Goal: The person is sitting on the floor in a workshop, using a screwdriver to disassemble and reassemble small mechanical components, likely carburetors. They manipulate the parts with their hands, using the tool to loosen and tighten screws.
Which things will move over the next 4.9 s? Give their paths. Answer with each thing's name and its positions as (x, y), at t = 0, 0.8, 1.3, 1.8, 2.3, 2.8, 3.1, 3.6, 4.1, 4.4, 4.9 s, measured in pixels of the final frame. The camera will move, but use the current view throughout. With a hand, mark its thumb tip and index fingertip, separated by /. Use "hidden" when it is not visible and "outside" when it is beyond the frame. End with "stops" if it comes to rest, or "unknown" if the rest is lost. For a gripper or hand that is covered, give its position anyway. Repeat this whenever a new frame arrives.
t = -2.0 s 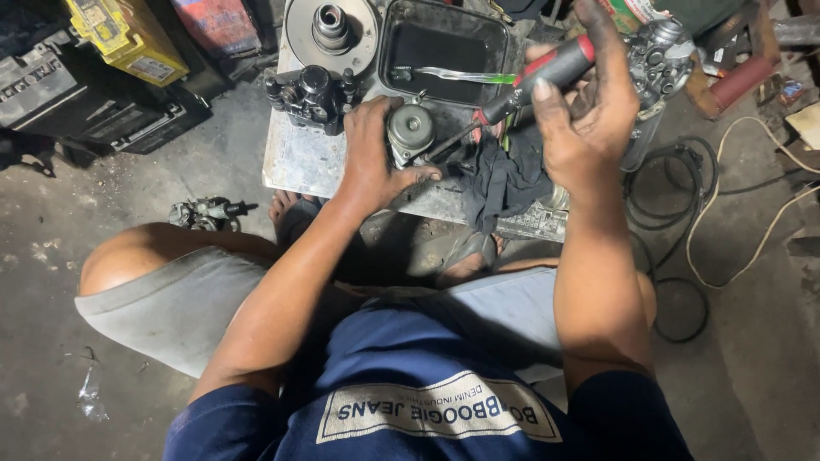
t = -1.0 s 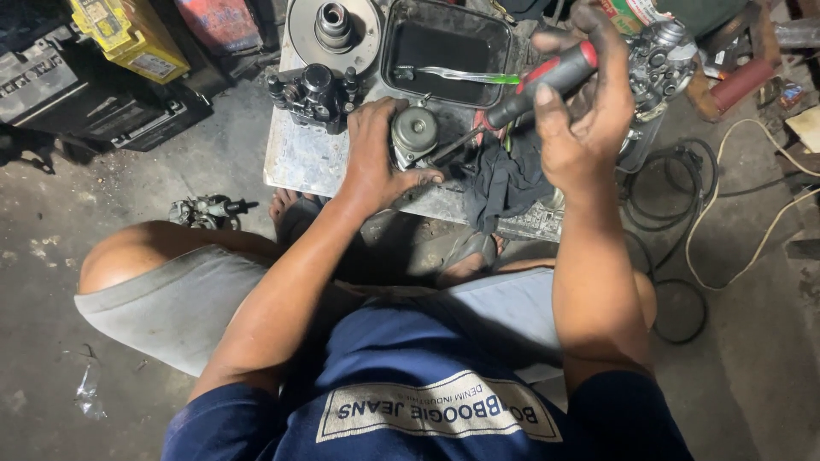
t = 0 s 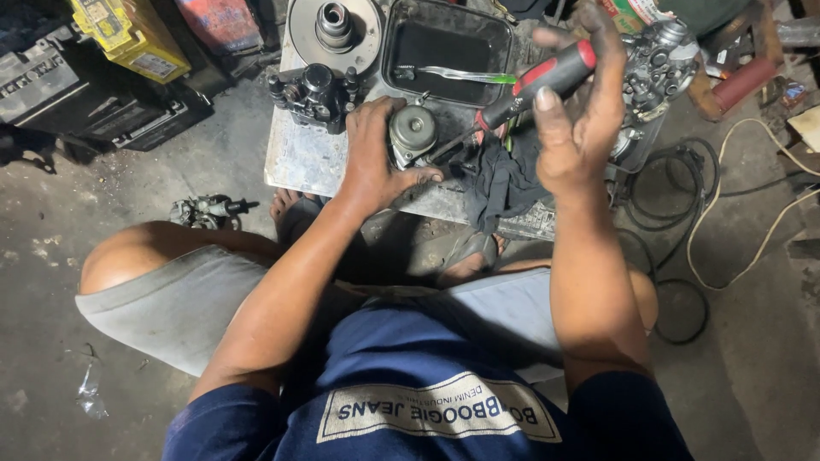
right hand: (546, 92)/(592, 11) (528, 84)/(573, 25) (532, 86)/(578, 20) (530, 88)/(580, 17) (547, 96)/(582, 15) (545, 91)/(576, 19) (524, 93)/(569, 30) (533, 85)/(574, 17) (528, 89)/(573, 22) (550, 89)/(583, 16) (528, 97)/(576, 21)

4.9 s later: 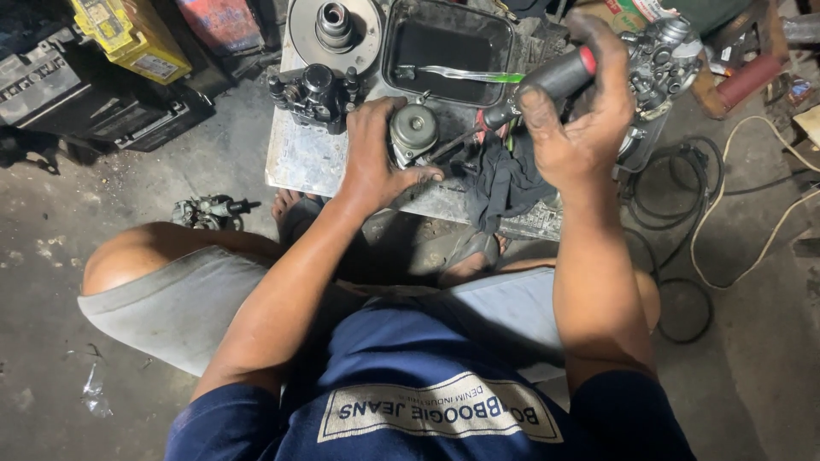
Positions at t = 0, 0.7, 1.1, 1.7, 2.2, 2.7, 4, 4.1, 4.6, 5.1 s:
right hand: (528, 97)/(577, 19) (534, 94)/(590, 11) (510, 85)/(571, 27) (509, 87)/(563, 32) (517, 88)/(569, 31) (522, 85)/(567, 29) (518, 101)/(568, 39) (518, 102)/(569, 42) (519, 102)/(575, 37) (523, 94)/(583, 33)

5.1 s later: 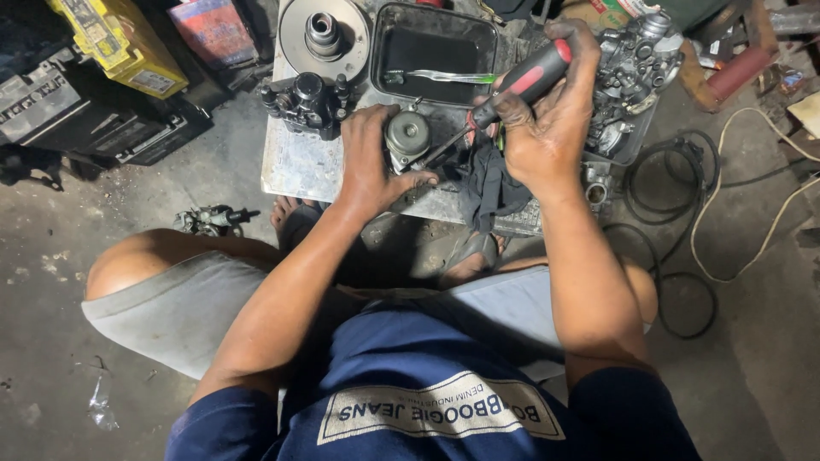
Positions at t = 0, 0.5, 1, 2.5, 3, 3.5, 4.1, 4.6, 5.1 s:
red and black screwdriver: (495, 106) (495, 106) (496, 108) (476, 131) (481, 140) stops
silver carburetor with round cap and black fittings: (409, 140) (409, 140) (409, 141) (400, 142) (377, 148) (332, 167) (303, 169) (294, 156) (292, 154)
left hand: (438, 180)/(391, 107) (437, 180)/(390, 109) (437, 179)/(392, 109) (425, 179)/(374, 113) (403, 175)/(337, 123) (314, 166)/(275, 149) (279, 161)/(244, 154) (244, 153)/(230, 157) (248, 147)/(231, 148)
right hand: (498, 91)/(553, 30) (491, 88)/(553, 30) (492, 85)/(551, 30) (470, 160)/(473, 130) (416, 203)/(415, 135) (356, 210)/(365, 142) (326, 205)/(326, 139) (307, 189)/(308, 120) (318, 193)/(315, 136)

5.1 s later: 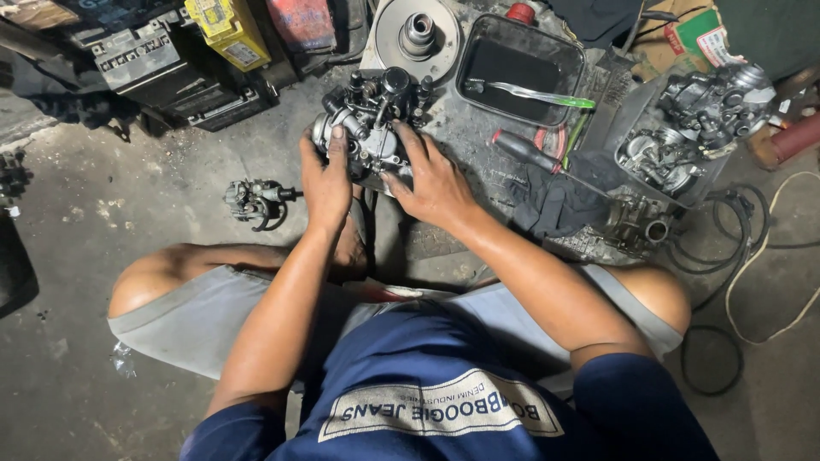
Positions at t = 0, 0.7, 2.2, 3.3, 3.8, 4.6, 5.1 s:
dull grey carburetor with brass throttle plate: (638, 224) (638, 224) (638, 224) (653, 235) (620, 194) (505, 153) (497, 155)
left hand: (331, 126)/(311, 125) (497, 168)/(487, 136) (659, 197)/(673, 154) (617, 257)/(652, 204) (616, 228)/(619, 160) (520, 164)/(489, 108) (512, 179)/(501, 113)
right hand: (387, 181)/(396, 126) (496, 192)/(499, 150) (730, 205)/(743, 194) (726, 232)/(721, 229) (703, 183)/(690, 186) (560, 155)/(531, 167) (538, 168)/(530, 157)

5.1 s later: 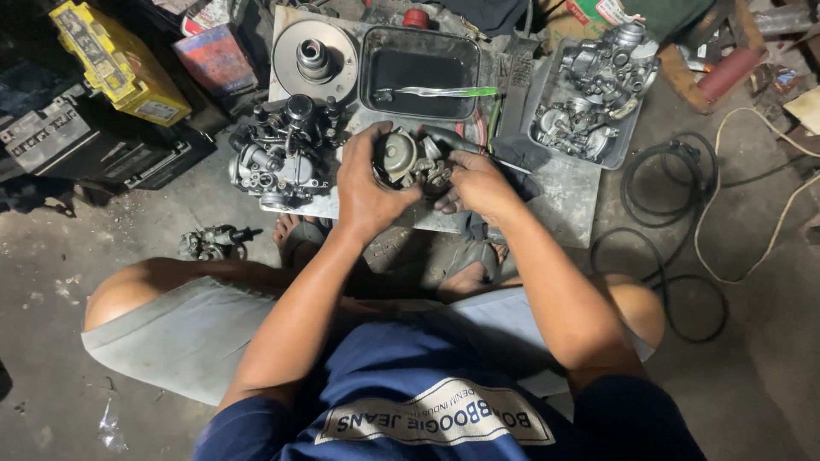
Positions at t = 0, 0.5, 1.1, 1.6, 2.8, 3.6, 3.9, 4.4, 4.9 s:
red and black screwdriver: (471, 149) (471, 149) (471, 149) (471, 149) (488, 144) (528, 105) (523, 107) (525, 104) (510, 95)
dull grey carburetor with brass throttle plate: (413, 163) (419, 165) (426, 171) (422, 168) (421, 154) (440, 158) (432, 150) stops
left hand: (417, 186)/(386, 126) (415, 190)/(399, 133) (434, 197)/(419, 140) (433, 197)/(411, 137) (440, 182)/(410, 119) (457, 192)/(432, 125) (441, 190)/(421, 117) (442, 193)/(425, 117) (443, 194)/(430, 117)
right hand: (451, 168)/(447, 158) (453, 173)/(441, 160) (452, 179)/(444, 143) (452, 174)/(444, 146) (493, 159)/(494, 144) (523, 97)/(503, 117) (525, 92)/(498, 114) (531, 88)/(504, 111) (495, 97)/(480, 112)

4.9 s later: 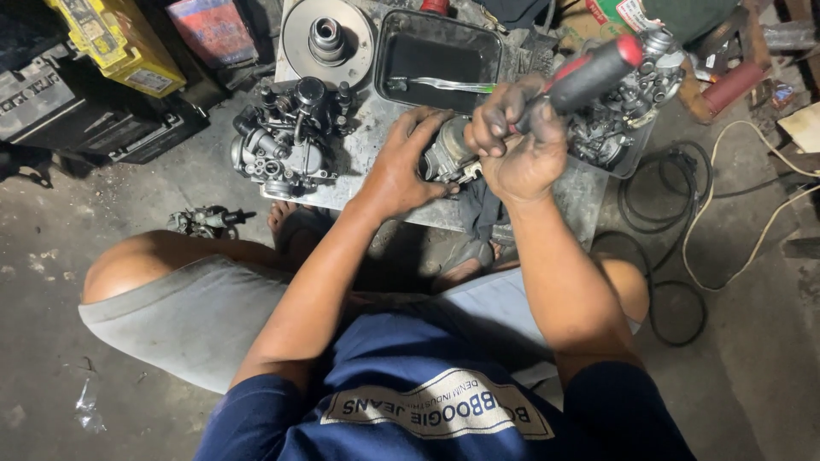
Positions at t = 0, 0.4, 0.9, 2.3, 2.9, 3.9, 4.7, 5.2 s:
red and black screwdriver: (548, 102) (532, 88) (526, 87) (525, 98) (526, 91) (521, 95) (516, 89) (511, 88)
dull grey carburetor with brass throttle plate: (451, 151) (454, 149) (437, 167) (435, 175) (441, 174) (433, 171) (429, 167) (427, 167)
left hand: (455, 193)/(449, 113) (456, 193)/(446, 106) (443, 188)/(419, 118) (439, 175)/(428, 130) (450, 209)/(435, 132) (438, 197)/(427, 134) (442, 215)/(423, 121) (437, 212)/(419, 121)
right hand: (535, 104)/(514, 117) (490, 105)/(497, 66) (499, 97)/(603, 39) (511, 87)/(546, 69) (512, 83)/(573, 59) (512, 83)/(544, 71) (506, 86)/(540, 59) (503, 84)/(541, 54)

